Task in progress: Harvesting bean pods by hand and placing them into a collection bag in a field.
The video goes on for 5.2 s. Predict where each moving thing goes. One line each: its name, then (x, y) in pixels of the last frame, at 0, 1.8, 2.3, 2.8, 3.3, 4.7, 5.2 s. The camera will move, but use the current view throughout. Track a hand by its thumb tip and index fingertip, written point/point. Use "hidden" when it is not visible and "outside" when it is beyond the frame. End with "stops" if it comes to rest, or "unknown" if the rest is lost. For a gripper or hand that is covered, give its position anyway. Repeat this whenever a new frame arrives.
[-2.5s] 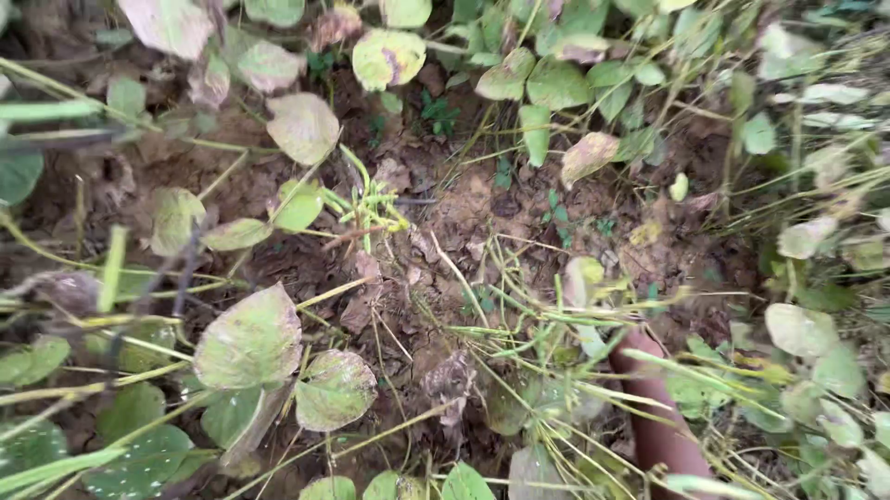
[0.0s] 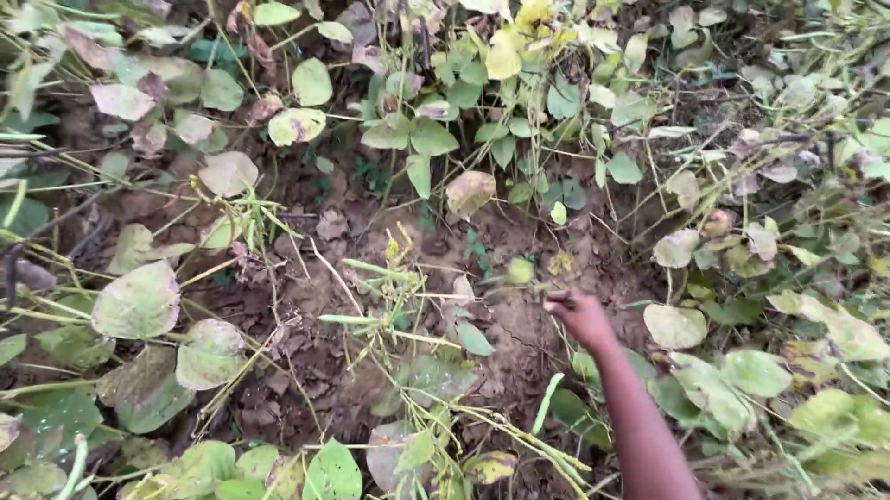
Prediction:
handful of dark bean pods: (559, 297) (610, 367) (570, 389) outside outside outside outside
right hand: (547, 307)/(550, 297) (617, 381)/(608, 373) (636, 400)/(644, 396) outside/(267, 490) outside outside outside

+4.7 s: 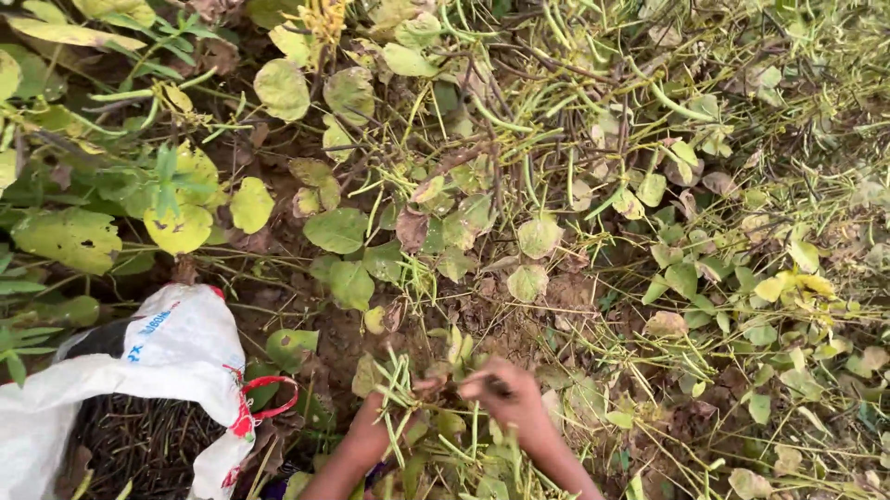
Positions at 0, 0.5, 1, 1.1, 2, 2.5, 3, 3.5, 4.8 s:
handful of dark bean pods: (496, 387) (446, 383) (468, 370) (437, 386) (588, 376) (237, 334) hidden hidden hidden
leafy bean vine with green pods: (410, 410) (412, 411) (412, 417) (411, 423) (405, 401) (372, 383) (372, 377) (375, 376) (385, 426)
left hand: (416, 408)/(429, 387) (408, 413)/(409, 405) (409, 420)/(412, 413) (412, 426)/(412, 420) (404, 384)/(428, 366) (375, 394)/(378, 374) (370, 394)/(373, 378) (375, 394)/(381, 380) (363, 407)/(380, 410)
right hand: (482, 380)/(477, 373) (417, 386)/(414, 369) (435, 373)/(434, 368) (418, 395)/(421, 380) (582, 349)/(578, 358) (206, 380)/(222, 356) (301, 357)/(296, 345) (419, 404)/(385, 416) (420, 383)/(415, 375)

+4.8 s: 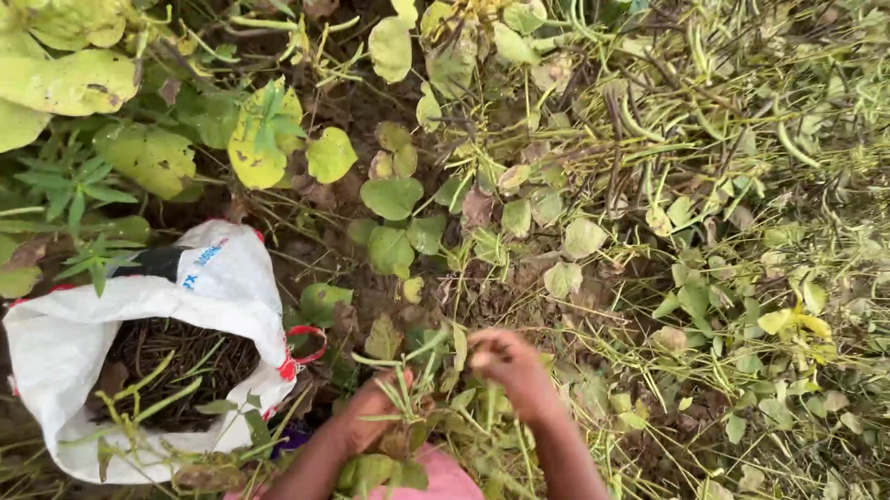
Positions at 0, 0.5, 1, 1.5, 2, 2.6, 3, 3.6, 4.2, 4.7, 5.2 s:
leafy bean vine with green pods: (414, 389) (429, 410) (426, 396) (448, 402) (436, 394) (428, 383) (414, 341) (413, 333) (416, 334) (430, 353) (463, 328)
left hand: (410, 368)/(424, 374) (428, 395)/(433, 399) (416, 385)/(427, 387) (434, 393)/(449, 405) (438, 378)/(443, 392) (431, 367)/(437, 382) (404, 336)/(416, 342) (406, 341)/(420, 343) (410, 341)/(421, 344) (420, 346)/(428, 365) (423, 332)/(418, 295)
right hand: (480, 358)/(476, 350) (465, 368)/(458, 366) (445, 384)/(435, 373) (483, 397)/(470, 400) (559, 320)/(555, 323) (539, 288)/(525, 310) (473, 350)/(472, 350) (481, 327)/(466, 327) (521, 341)/(500, 354) (446, 362)/(457, 354) (499, 346)/(484, 351)

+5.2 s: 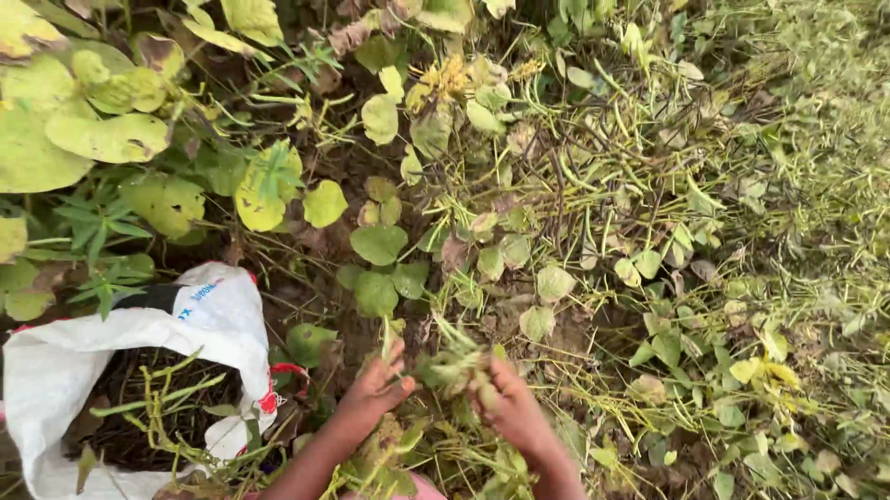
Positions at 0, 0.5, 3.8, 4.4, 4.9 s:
leafy bean vine with green pods: (445, 368) (367, 339) hidden hidden hidden
left hand: (407, 371)/(401, 339) (370, 359)/(381, 365) (451, 374)/(440, 370) (434, 367)/(434, 367) (435, 359)/(436, 364)
right hand: (478, 383)/(465, 389) (455, 353)/(447, 339) unknown

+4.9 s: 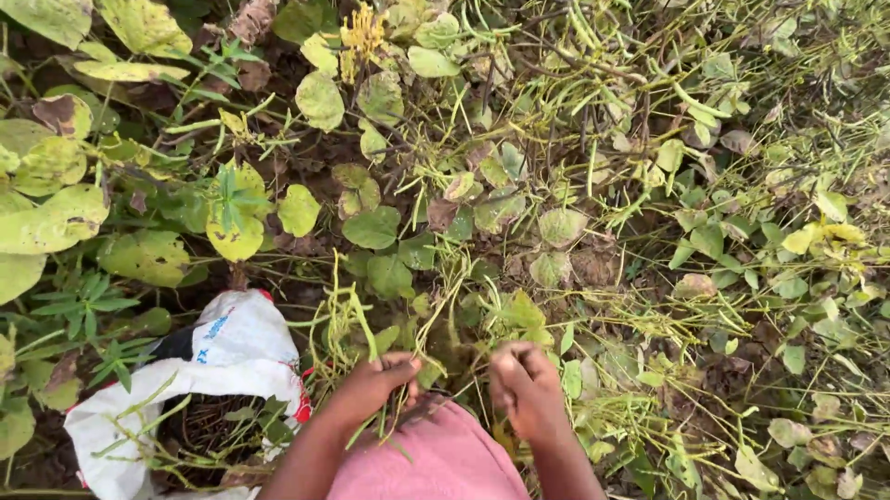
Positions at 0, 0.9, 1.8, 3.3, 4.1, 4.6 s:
thin bean stalk with pods: (394, 354) (404, 365) (421, 377) (415, 331) (433, 335) (438, 334)
handful of dark bean pods: hidden hidden hidden hidden (474, 391) (460, 370)
left hand: (417, 369)/(425, 370) (407, 358)/(417, 396) (440, 437)/(405, 330) (379, 320)/(443, 333) (375, 313)/(431, 323) (384, 332)/(435, 339)
right hand: (497, 376)/(493, 373) (465, 384)/(456, 376) (462, 377)/(455, 364) (590, 432)/(579, 442) (453, 395)/(453, 390) (441, 375)/(451, 353)

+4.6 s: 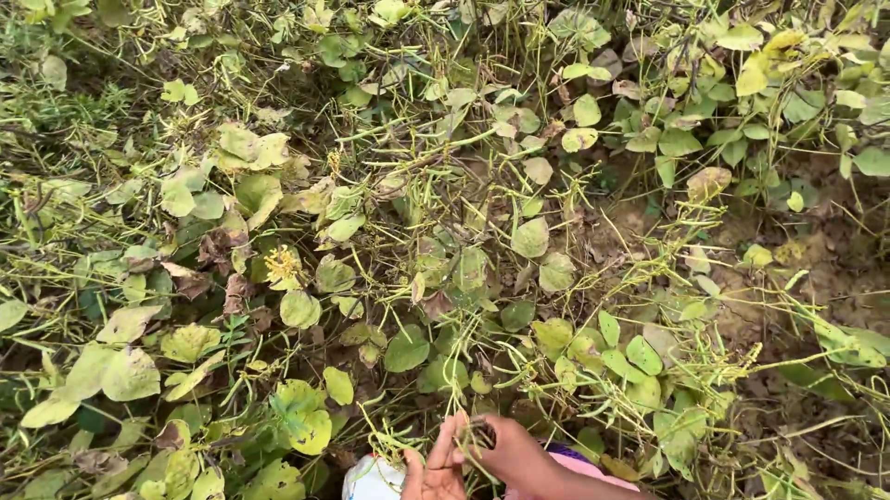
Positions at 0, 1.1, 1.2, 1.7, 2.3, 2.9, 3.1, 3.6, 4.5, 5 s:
thin bean stalk with pods: (453, 417) outside outside outside (342, 484) hidden hidden hidden hidden hidden
handful of dark bean pods: (480, 436) outside outside hidden hidden hidden hidden hidden hidden hidden
bean stem with green leaves: hidden hidden hidden hidden hidden (355, 330) (381, 364) (394, 395) (391, 385) (396, 380)
left hand: (408, 449)/(455, 422) outside outside outside (371, 474)/(365, 458) (396, 360)/(371, 335) (428, 380)/(424, 359) (450, 391)/(451, 383) (440, 406)/(438, 396) (432, 423)/(433, 408)
right hand: (466, 452)/(465, 427) outside outside outside (392, 294)/(375, 286) (426, 343)/(426, 343) (435, 369)/(431, 371) (363, 394)/(373, 368) (339, 371)/(343, 376) (364, 308)/(369, 323)

